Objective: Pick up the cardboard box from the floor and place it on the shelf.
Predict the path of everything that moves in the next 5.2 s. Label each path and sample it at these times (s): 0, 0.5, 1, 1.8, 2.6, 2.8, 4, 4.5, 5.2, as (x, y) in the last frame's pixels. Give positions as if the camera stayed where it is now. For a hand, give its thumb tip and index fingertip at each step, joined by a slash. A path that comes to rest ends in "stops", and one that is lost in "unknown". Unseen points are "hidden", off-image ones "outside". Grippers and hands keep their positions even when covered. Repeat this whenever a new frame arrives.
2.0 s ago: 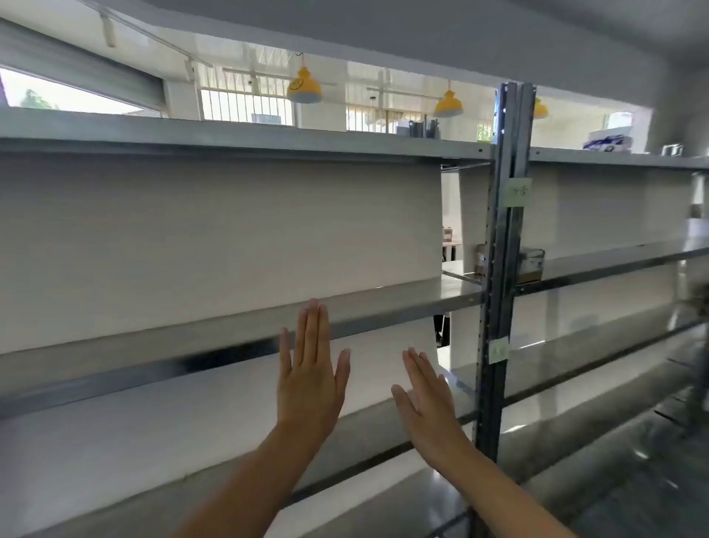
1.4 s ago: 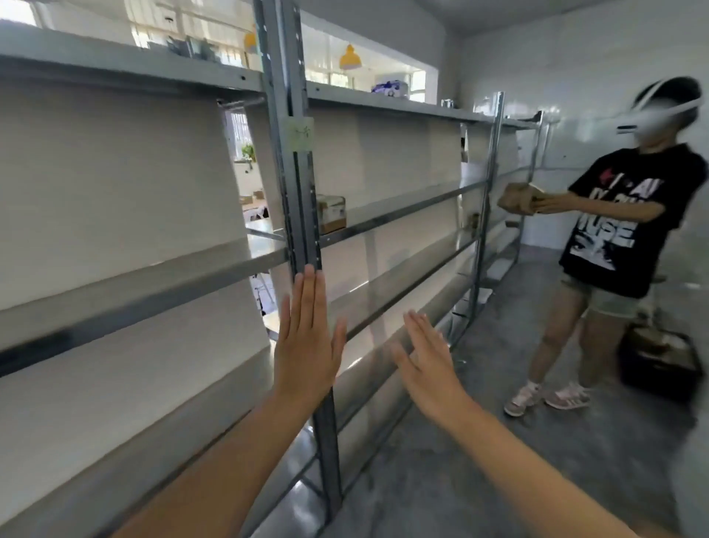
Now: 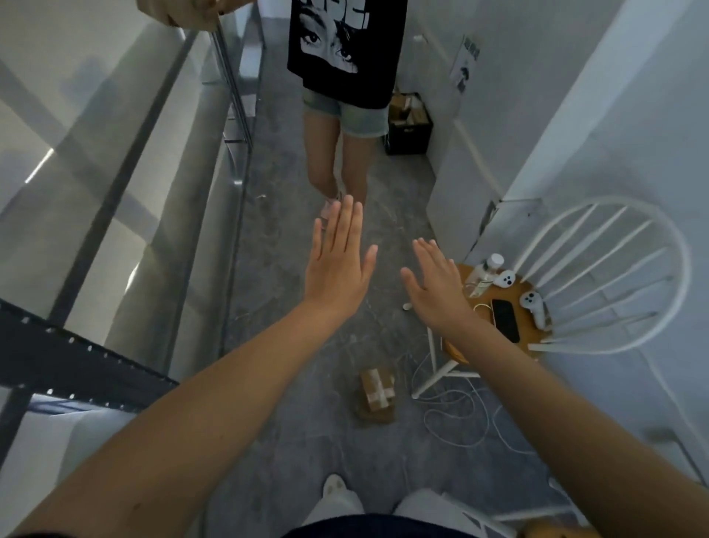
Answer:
taped cardboard box with red print and green note: (378, 388) (378, 388) (378, 388) (378, 388) (378, 396) (378, 391) (317, 317) outside hidden
left hand: (371, 244)/(352, 204) (393, 267)/(376, 235) (410, 278)/(392, 255) (367, 356)/(356, 348) (359, 395)/(361, 406) (361, 394)/(363, 402) (273, 318)/(279, 336) outside unknown
right hand: (406, 267)/(416, 239) (423, 282)/(432, 263) (440, 289)/(443, 276) (402, 354)/(404, 347) (393, 378)/(388, 381) (391, 374)/(385, 374) (339, 283)/(325, 284) outside unknown

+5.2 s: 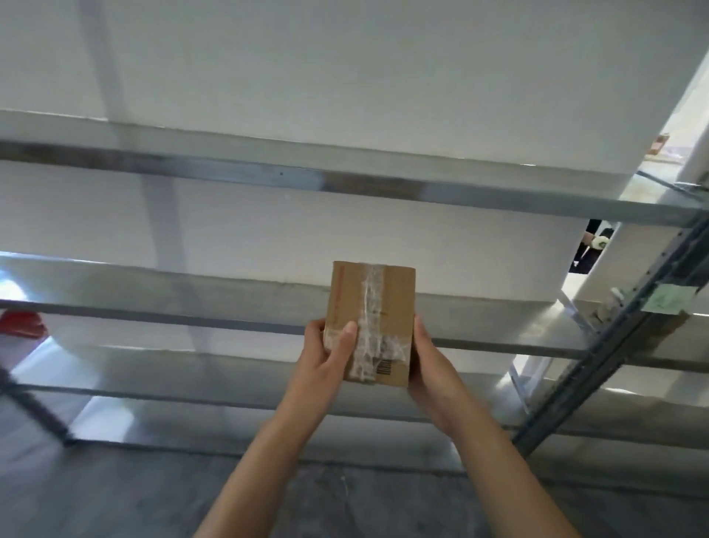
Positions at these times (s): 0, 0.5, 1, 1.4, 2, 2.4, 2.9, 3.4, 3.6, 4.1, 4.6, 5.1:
taped cardboard box with red print and green note: (370, 323) (320, 297) (334, 308) (359, 314) (356, 305) (350, 312) (345, 320) (348, 307) (340, 304) (353, 285) (353, 300) (359, 300)
left hand: (350, 325)/(345, 321) (290, 297)/(275, 261) (301, 311)/(290, 271) (310, 309)/(316, 278) (305, 313)/(313, 283) (303, 332)/(312, 303) (296, 315)/(307, 301) (299, 324)/(300, 285) (283, 298)/(300, 297) (304, 293)/(308, 296) (302, 316)/(305, 294) (346, 336)/(315, 282)
right hand: (412, 316)/(380, 316) (364, 289)/(345, 299) (376, 307)/(351, 303) (395, 308)/(367, 308) (401, 297)/(377, 299) (397, 298)/(379, 314) (391, 294)/(376, 315) (385, 282)/(375, 252) (376, 293)/(378, 253) (395, 277)/(395, 230) (366, 322)/(381, 278) (381, 300)/(387, 284)

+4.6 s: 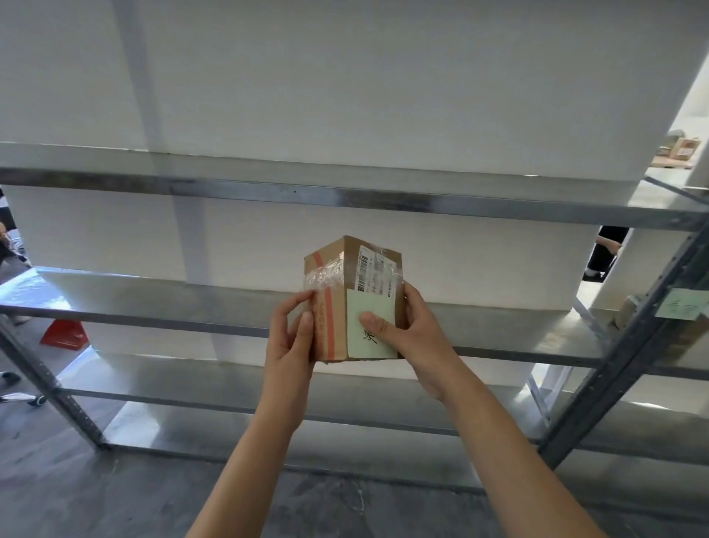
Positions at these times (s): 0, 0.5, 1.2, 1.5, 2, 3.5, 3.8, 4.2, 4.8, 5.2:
taped cardboard box with red print and green note: (353, 300) (359, 299) (363, 308) (362, 297) (341, 282) (152, 289) (108, 274) (91, 287) (41, 300) outside
left hand: (308, 314)/(311, 295) (344, 329)/(320, 285) (348, 345)/(325, 280) (341, 323)/(300, 276) (279, 296)/(281, 290) (81, 327)/(82, 296) (40, 318)/(37, 285) (26, 332)/(12, 309) outside outside
right hand: (362, 317)/(380, 280) (378, 300)/(386, 286) (437, 276)/(408, 280) (438, 276)/(429, 295) (409, 276)/(393, 276) (209, 268)/(192, 264) (164, 244)/(140, 245) (148, 261)/(121, 255) (99, 266)/(71, 262) outside

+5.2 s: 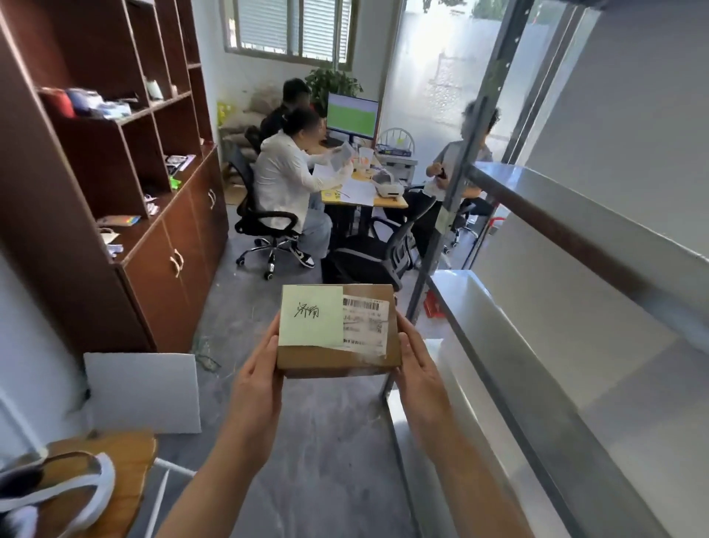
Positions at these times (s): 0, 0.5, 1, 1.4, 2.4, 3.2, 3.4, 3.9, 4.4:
taped cardboard box with red print and green note: (338, 329) (309, 273) (321, 235) (353, 221) (399, 213) (421, 237) (436, 245) (460, 268) (466, 274)
left hand: (278, 339)/(290, 313) (260, 278)/(270, 259) (282, 235)/(290, 223) (322, 219)/(328, 211) (379, 209)/(390, 209) (410, 225)/(418, 227) (424, 231)/(431, 233) (449, 254)/(457, 256) (458, 261)/(464, 263)
right hand: (400, 334)/(386, 310) (359, 277)/(349, 261) (359, 242)/(352, 228) (384, 229)/(379, 218) (419, 224)/(421, 218) (437, 251)/(434, 253) (453, 261)/(451, 261) (477, 285)/(475, 287) (487, 292)/(482, 290)

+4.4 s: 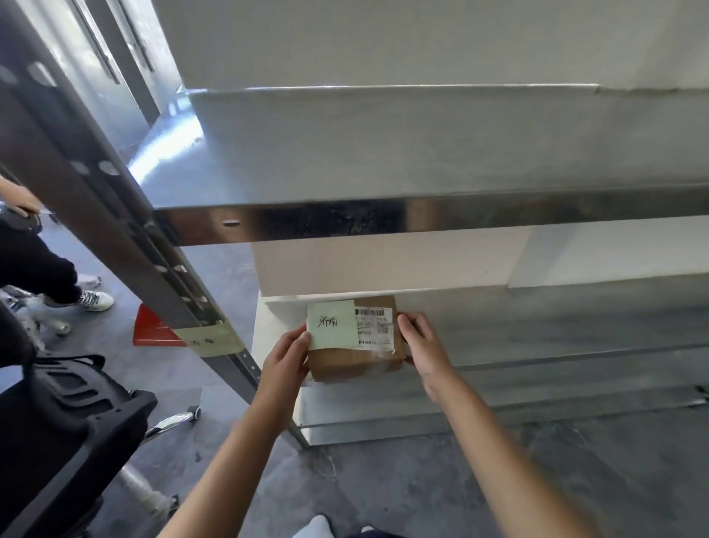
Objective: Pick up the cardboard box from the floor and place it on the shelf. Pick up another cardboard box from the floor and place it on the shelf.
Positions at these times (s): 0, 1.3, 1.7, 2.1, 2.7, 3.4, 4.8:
taped cardboard box with red print and green note: (354, 337) (338, 334) (341, 334) (341, 334) hidden hidden hidden
left hand: (306, 336)/(316, 326) (297, 322)/(296, 302) (312, 301)/(315, 277) (494, 326)/(495, 300) outside outside outside
right hand: (398, 318)/(393, 325) (388, 317)/(381, 318) (432, 330)/(433, 323) (580, 372)/(585, 358) outside outside outside

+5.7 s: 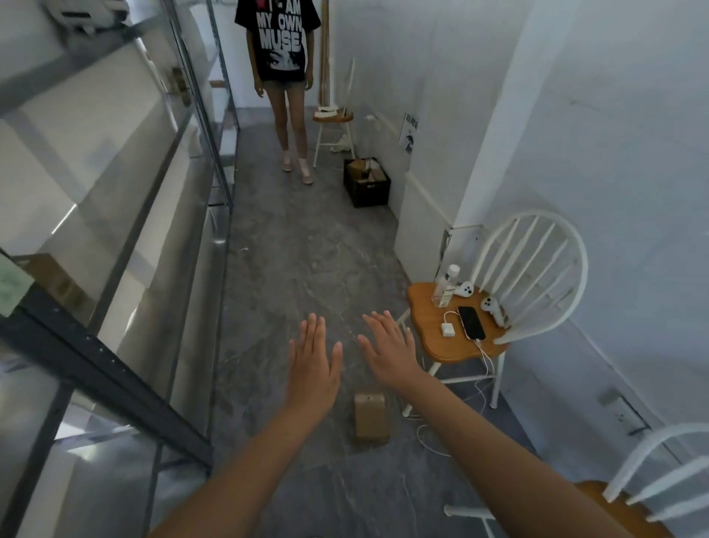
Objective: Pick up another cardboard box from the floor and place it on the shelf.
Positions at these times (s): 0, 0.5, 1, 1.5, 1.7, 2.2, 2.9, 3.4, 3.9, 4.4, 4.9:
plain brown cardboard box with a small hole: (371, 417) (371, 417) (371, 417) (371, 417) (371, 417) (371, 417) (371, 417) (362, 398) (341, 345) (314, 275) (256, 268)
left hand: (335, 342)/(317, 315) (317, 312)/(305, 295) (317, 309)/(304, 292) (354, 310)/(338, 303) (355, 326)/(340, 322) (343, 373)/(333, 373) (349, 413)/(346, 416) (343, 400)/(345, 407) (322, 351)/(320, 356) (295, 291)/(288, 284) (238, 303)/(225, 289)
right hand: (362, 333)/(365, 314) (339, 307)/(346, 294) (341, 299)/(345, 288) (375, 299)/(375, 293) (384, 314)/(384, 311) (392, 353)/(392, 356) (385, 400)/(386, 406) (375, 381)/(373, 385) (356, 320)/(353, 328) (339, 257)/(328, 255) (293, 250)/(271, 238)

